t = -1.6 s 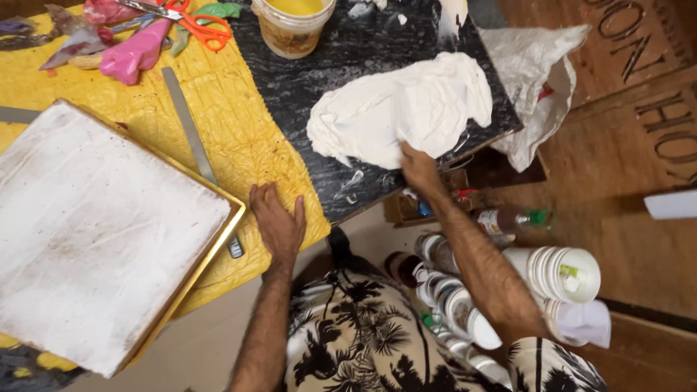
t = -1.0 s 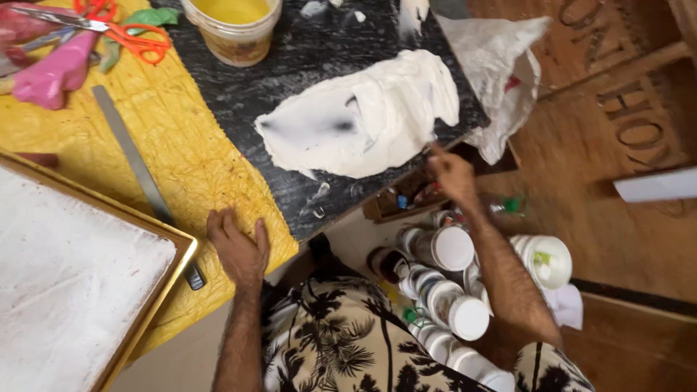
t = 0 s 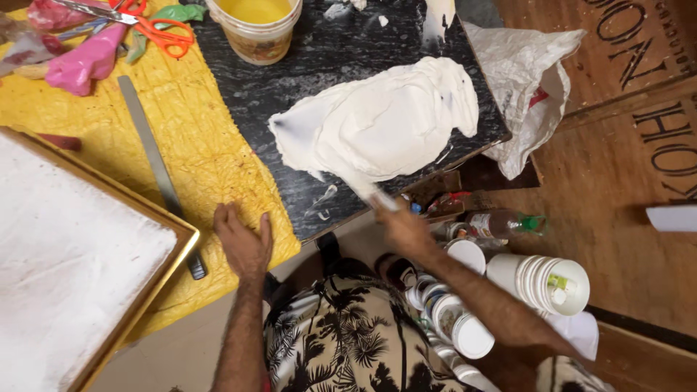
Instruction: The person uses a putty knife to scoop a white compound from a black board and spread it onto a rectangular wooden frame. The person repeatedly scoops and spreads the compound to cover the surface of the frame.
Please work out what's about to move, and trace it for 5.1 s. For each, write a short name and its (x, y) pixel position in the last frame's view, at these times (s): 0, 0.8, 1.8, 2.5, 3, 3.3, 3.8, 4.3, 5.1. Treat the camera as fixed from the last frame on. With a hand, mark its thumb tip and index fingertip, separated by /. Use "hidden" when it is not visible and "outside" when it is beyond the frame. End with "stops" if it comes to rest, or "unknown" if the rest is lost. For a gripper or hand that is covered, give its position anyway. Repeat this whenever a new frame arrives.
blue-handled palette knife: (365, 187) (472, 136) (422, 153) (453, 129) (387, 171) (354, 170) (380, 155) (385, 120) (430, 135)
left hand: (266, 215)/(229, 204) (265, 210)/(230, 197) (271, 211)/(235, 200) (272, 209)/(235, 197) (270, 208)/(233, 196) (269, 207)/(233, 194) (264, 207)/(231, 195) (272, 207)/(239, 195) (275, 207)/(241, 195)
right hand: (390, 203)/(389, 188) (480, 163)/(479, 141) (437, 188)/(428, 164) (454, 172)/(441, 139) (406, 205)/(389, 177) (371, 204)/(361, 172) (386, 186)/(384, 162) (375, 157)/(372, 131) (427, 147)/(424, 158)

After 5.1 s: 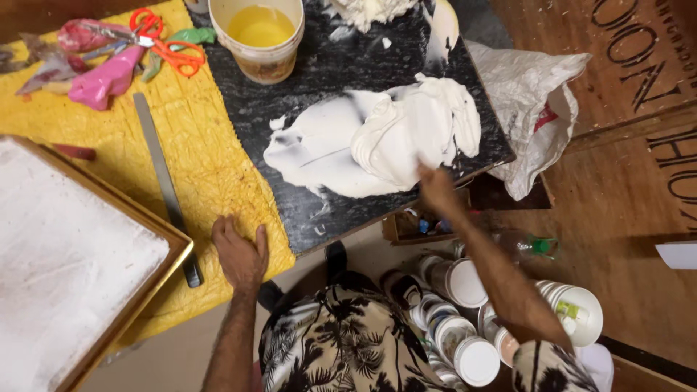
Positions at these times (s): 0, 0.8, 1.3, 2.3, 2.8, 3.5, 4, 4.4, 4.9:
blue-handled palette knife: (421, 156) (371, 159) (313, 193) (449, 140) (331, 200) (431, 168) (329, 194) (443, 160) (377, 134)
left hand: (263, 227)/(228, 216) (260, 227)/(227, 215) (259, 226)/(227, 215) (254, 222)/(220, 210) (275, 219)/(243, 208) (268, 226)/(234, 214) (266, 222)/(229, 210) stops
right hand: (418, 167)/(417, 178) (375, 177)/(370, 164) (329, 225)/(325, 208) (461, 172)/(454, 152) (344, 239)/(351, 208) (441, 197)/(443, 175) (345, 214)/(339, 192) (444, 199)/(441, 169) (381, 156)/(388, 134)

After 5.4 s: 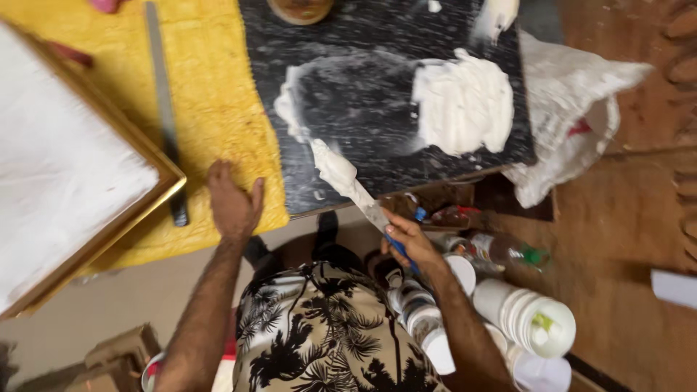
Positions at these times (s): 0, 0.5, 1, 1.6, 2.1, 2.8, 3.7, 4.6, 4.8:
blue-handled palette knife: (365, 201) (430, 151) (364, 178) (366, 173) (332, 142) (438, 148) (408, 174) (434, 148) (405, 160)
left hand: (260, 180)/(225, 161) (263, 183)/(227, 162) (260, 183)/(225, 162) (261, 183)/(226, 162) (259, 183)/(221, 164) (370, 225)/(367, 178) (102, 273)/(82, 272) (88, 277)/(76, 279) (87, 272)/(77, 273)
right hand: (390, 226)/(384, 207) (425, 196)/(433, 172) (375, 209)/(365, 211) (375, 202)/(372, 203) (358, 173)/(357, 151) (437, 183)/(439, 158) (430, 215)/(418, 184) (439, 182)/(440, 160) (417, 195)/(415, 169)

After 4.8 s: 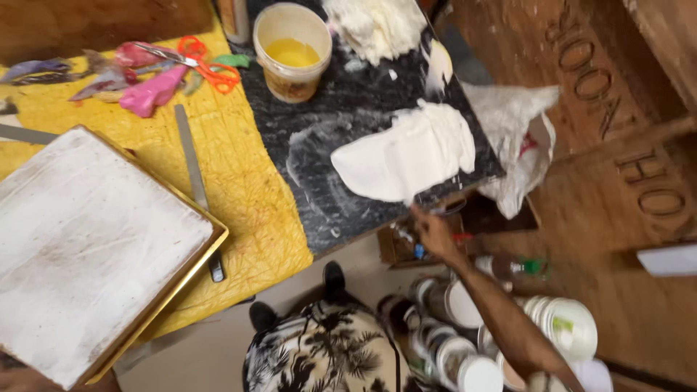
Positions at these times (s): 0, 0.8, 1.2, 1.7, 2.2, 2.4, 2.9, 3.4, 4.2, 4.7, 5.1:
blue-handled palette knife: (407, 195) (430, 190) (415, 192) (438, 188) (375, 204) (430, 189) (442, 180) (390, 203) (386, 205) (454, 198) (370, 232)
left hand: (137, 343)/(127, 348) (255, 293)/(218, 286) (256, 294)/(218, 285) (259, 295)/(219, 285) (256, 296)/(218, 285) (256, 296)/(218, 285) (258, 294)/(220, 284) (260, 295)/(223, 284) (258, 296)/(221, 285) (263, 300)/(225, 286) (271, 295)/(234, 283)
right hand: (424, 223)/(417, 201) (420, 224)/(416, 195) (426, 222)/(418, 196) (441, 220)/(436, 191) (385, 238)/(379, 210) (427, 223)/(427, 193) (447, 210)/(447, 188) (396, 239)/(394, 208) (387, 230)/(379, 209) (460, 226)/(464, 204) (379, 246)/(380, 230)

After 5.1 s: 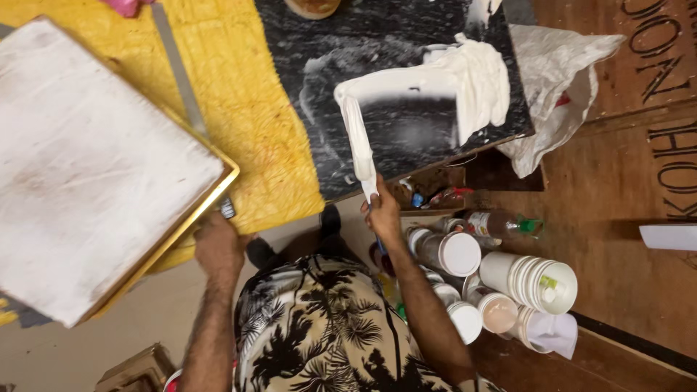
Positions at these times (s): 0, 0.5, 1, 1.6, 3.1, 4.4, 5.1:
blue-handled palette knife: (366, 176) (380, 161) (378, 192) (378, 194) (236, 199) (256, 173) (241, 164)
white-coated rectangular slab on gold board: (74, 170) (74, 170) (74, 170) (48, 197) (87, 157) (92, 156) (105, 138)
left hand: (257, 235)/(216, 220) (257, 235)/(220, 220) (260, 239)/(223, 224) (195, 260)/(134, 235) (0, 310)/(35, 247) (3, 314)/(36, 254) (29, 281)/(37, 234)
right hand: (374, 193)/(376, 176) (362, 197)/(379, 166) (390, 209)/(384, 205) (388, 218)/(384, 198) (288, 229)/(262, 215) (299, 204)/(279, 188) (279, 201)/(260, 181)

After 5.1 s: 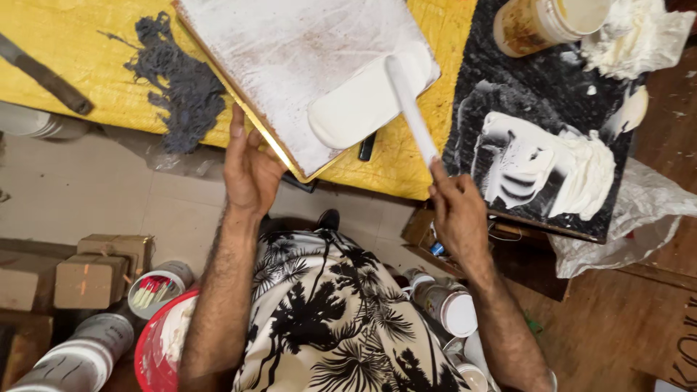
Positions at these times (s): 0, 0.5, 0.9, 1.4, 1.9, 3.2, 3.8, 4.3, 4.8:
blue-handled palette knife: (424, 139) (482, 142) (524, 211) (543, 211) (566, 212) (467, 180) (541, 199) (554, 230) (440, 202)
white-coated rectangular slab on gold board: (305, 57) (248, 65) (259, 59) (229, 54) stops
left hand: (239, 127)/(244, 95) (237, 155)/(233, 117) (269, 158)/(255, 121) (314, 197)/(295, 163) (314, 185)/(298, 153) (307, 174)/(300, 151) (300, 172)/(298, 152) (302, 172)/(301, 155) (298, 175)/(299, 161)
right hand: (431, 188)/(430, 162) (471, 188)/(484, 159) (514, 237)/(521, 221) (521, 241)/(538, 219) (546, 233)/(546, 223) (458, 210)/(470, 192) (522, 218)/(529, 194) (547, 256)/(561, 243) (451, 214)/(450, 201)

